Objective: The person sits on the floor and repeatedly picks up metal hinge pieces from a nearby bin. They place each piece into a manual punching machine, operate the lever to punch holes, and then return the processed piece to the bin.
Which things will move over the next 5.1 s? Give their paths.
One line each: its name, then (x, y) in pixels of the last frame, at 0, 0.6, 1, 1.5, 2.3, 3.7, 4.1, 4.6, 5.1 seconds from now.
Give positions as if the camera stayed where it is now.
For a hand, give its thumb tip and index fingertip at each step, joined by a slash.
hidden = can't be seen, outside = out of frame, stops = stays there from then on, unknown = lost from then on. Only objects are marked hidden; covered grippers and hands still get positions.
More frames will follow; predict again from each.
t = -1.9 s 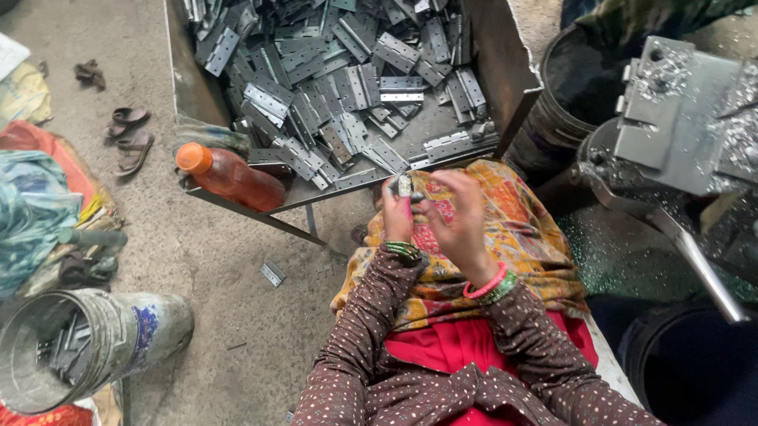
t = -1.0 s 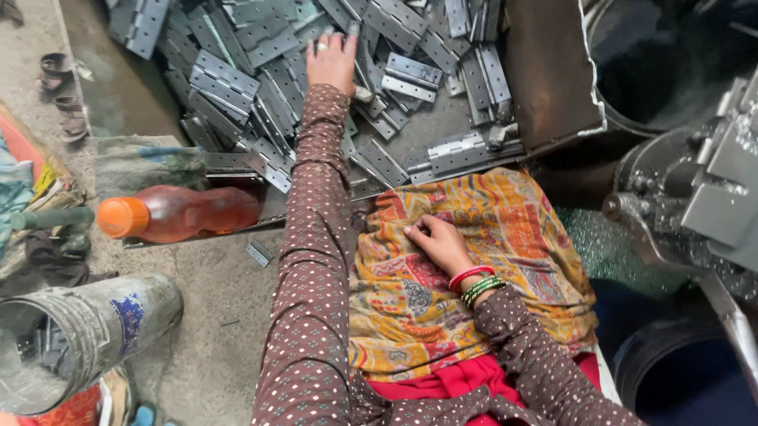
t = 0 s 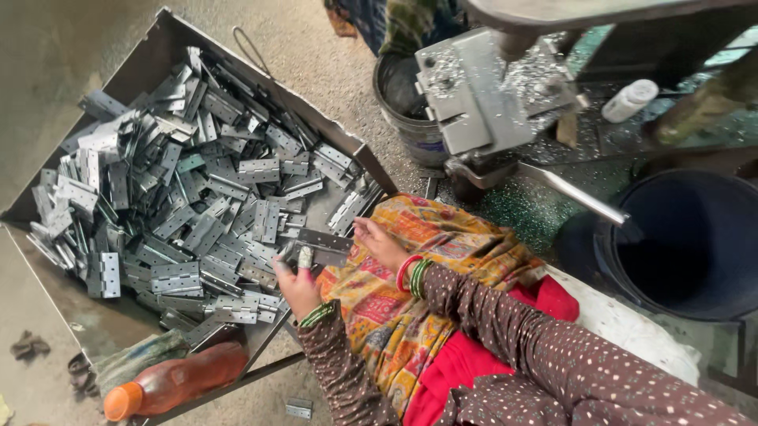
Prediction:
steel butt hinge: (322, 241) (406, 267) (460, 231) (476, 157) (468, 113) (467, 101) (465, 104) (456, 88) (456, 84)
metal machine lever: (580, 196) (580, 196) (580, 196) (580, 196) (526, 181) (527, 194) (522, 215) (526, 197) (526, 197)
left hand: (304, 253)/(291, 246) (384, 259)/(376, 238) (453, 279)/(446, 238) (473, 191)/(481, 169) (479, 138)/(465, 123) (483, 129)/(466, 118) (476, 141)/(466, 126) (465, 118)/(459, 104) (467, 120)/(462, 107)
right hand: (359, 229)/(355, 222) (418, 260)/(406, 264) (466, 233)/(464, 233) (518, 190)/(507, 180) (532, 203)/(551, 191) (539, 216)/(553, 203) (531, 230)/(540, 221) (540, 219)/(550, 203) (538, 218)/(551, 205)

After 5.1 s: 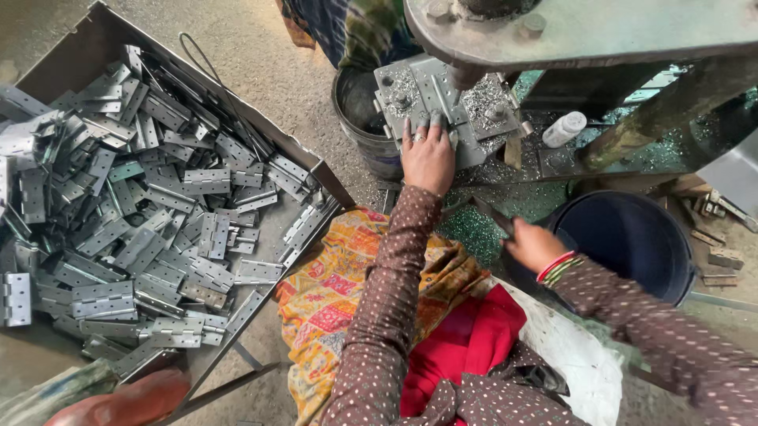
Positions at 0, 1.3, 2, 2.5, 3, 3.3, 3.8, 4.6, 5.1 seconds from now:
steel butt hinge: (438, 97) (469, 156) (445, 136) (455, 142) (449, 125) (449, 125) (447, 112) (447, 110) (439, 100)
metal machine lever: (495, 215) (512, 220) (504, 217) (500, 220) (495, 220) (491, 230) (495, 223) (494, 227) (492, 221)
left hand: (445, 136)/(441, 122) (471, 186)/(466, 170) (444, 149)/(427, 128) (473, 179)/(450, 154) (453, 158)/(443, 143) (459, 165)/(448, 149) (455, 145)/(445, 131) (457, 159)/(445, 139) (443, 138)/(434, 121)
right hand: (504, 238)/(517, 226) (533, 210)/(544, 200) (525, 215)/(534, 207) (519, 217)/(527, 210) (496, 238)/(517, 228) (493, 244)/(508, 241) (498, 238)/(515, 235) (495, 246)/(507, 242) (497, 240)/(512, 235)

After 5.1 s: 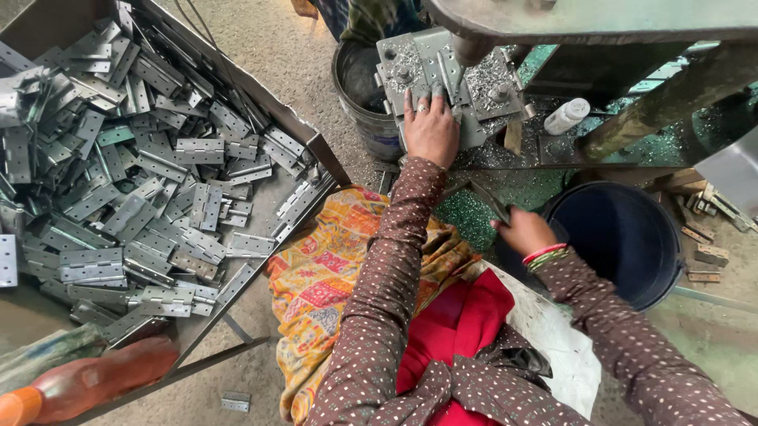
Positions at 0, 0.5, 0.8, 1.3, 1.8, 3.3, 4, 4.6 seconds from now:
steel butt hinge: (444, 76) (445, 70) (447, 62) (441, 62) (431, 55) stops
steel butt hinge: hidden hidden hidden hidden hidden (225, 207) (433, 125) (435, 110)
left hand: (448, 113)/(440, 94) (453, 121)/(444, 98) (454, 109)/(448, 91) (449, 108)/(445, 93) (449, 129)/(448, 107) (234, 219)/(217, 209) (438, 154)/(428, 122) (438, 144)/(428, 121)

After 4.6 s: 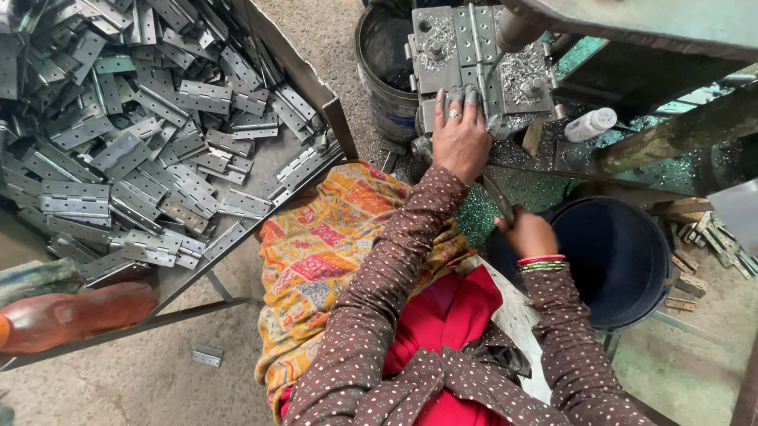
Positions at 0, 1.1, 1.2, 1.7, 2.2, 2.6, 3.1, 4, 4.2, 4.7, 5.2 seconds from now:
steel butt hinge: (481, 90) (487, 76) (485, 73) (480, 59) (484, 38) (480, 52) (512, 144) (484, 88) (480, 85) (482, 84) (483, 72)
left hand: (477, 126)/(470, 100) (484, 123)/(480, 108) (490, 117)/(478, 101) (476, 104)/(471, 92) (479, 89)/(477, 78) (477, 104)/(477, 93) (505, 153)/(504, 142) (486, 125)/(479, 104) (483, 124)/(475, 99) (483, 125)/(476, 100) (479, 119)/(473, 102)
right hand: (495, 220)/(513, 220) (496, 222)/(510, 221) (505, 222)/(525, 223) (495, 220)/(509, 219) (495, 222)/(512, 219) (506, 215)/(525, 209) (532, 192)/(549, 184) (522, 199)/(535, 192) (502, 209)/(523, 197) (488, 222)/(507, 221) (489, 226)/(503, 225)

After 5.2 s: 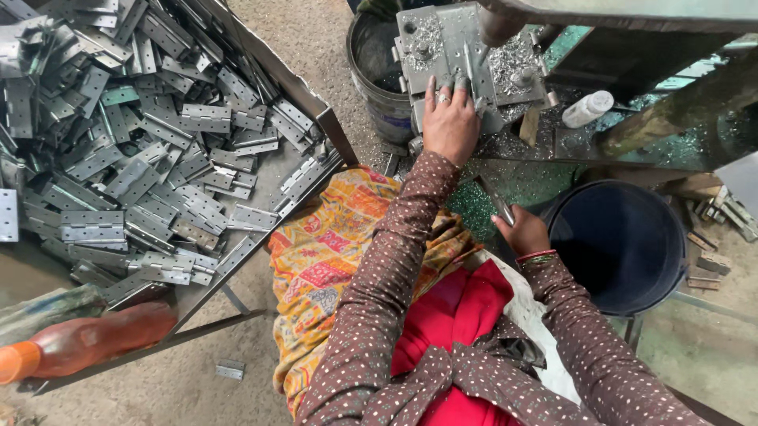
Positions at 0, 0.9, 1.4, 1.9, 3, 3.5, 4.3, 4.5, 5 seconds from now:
steel butt hinge: (470, 71) (464, 51) (465, 34) (450, 35) stops
steel butt hinge: hidden hidden hidden hidden (277, 144) (438, 98) (462, 88) (462, 91) (458, 72)
metal machine lever: (496, 200) (498, 194) (494, 195) (499, 180) (494, 179) (494, 185) (496, 191) (490, 204) (498, 190)
left hand: (470, 117)/(462, 101) (467, 97)/(462, 83) (466, 88)/(461, 78) (348, 158)/(324, 139) (277, 170)/(265, 147) (442, 146)/(438, 106) (464, 123)/(456, 101) (463, 125)/(456, 102) (464, 101)/(455, 83)
right hand: (491, 222)/(505, 220) (495, 212)/(513, 208) (495, 213)/(510, 214) (499, 204)/(519, 204) (493, 201)/(513, 196) (495, 207)/(516, 200) (495, 214)/(514, 210) (490, 217)/(504, 216) (499, 211)/(518, 208)

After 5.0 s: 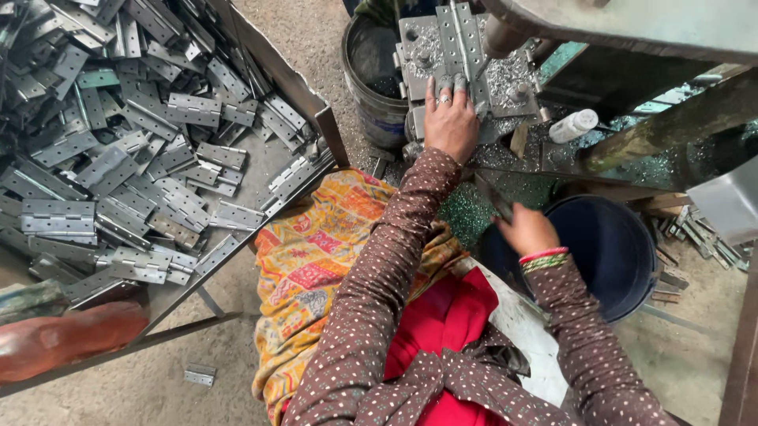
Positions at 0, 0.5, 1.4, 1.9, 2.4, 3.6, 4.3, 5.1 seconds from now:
steel butt hinge: (467, 79) (469, 84) (463, 51) (461, 56) (490, 141) (471, 110) (473, 125) (469, 91)
left hand: (470, 108)/(463, 90) (468, 121)/(462, 106) (462, 99)/(458, 85) (461, 103)/(458, 95) (483, 161)/(483, 149) (481, 152)/(469, 124) (480, 162)/(465, 137) (472, 127)/(464, 108)
right hand: (495, 219)/(514, 216) (492, 223)/(506, 221) (494, 221)/(513, 221) (492, 222)/(508, 217) (527, 190)/(533, 189) (513, 197)/(520, 200) (514, 197)/(519, 202) (483, 221)/(496, 220)

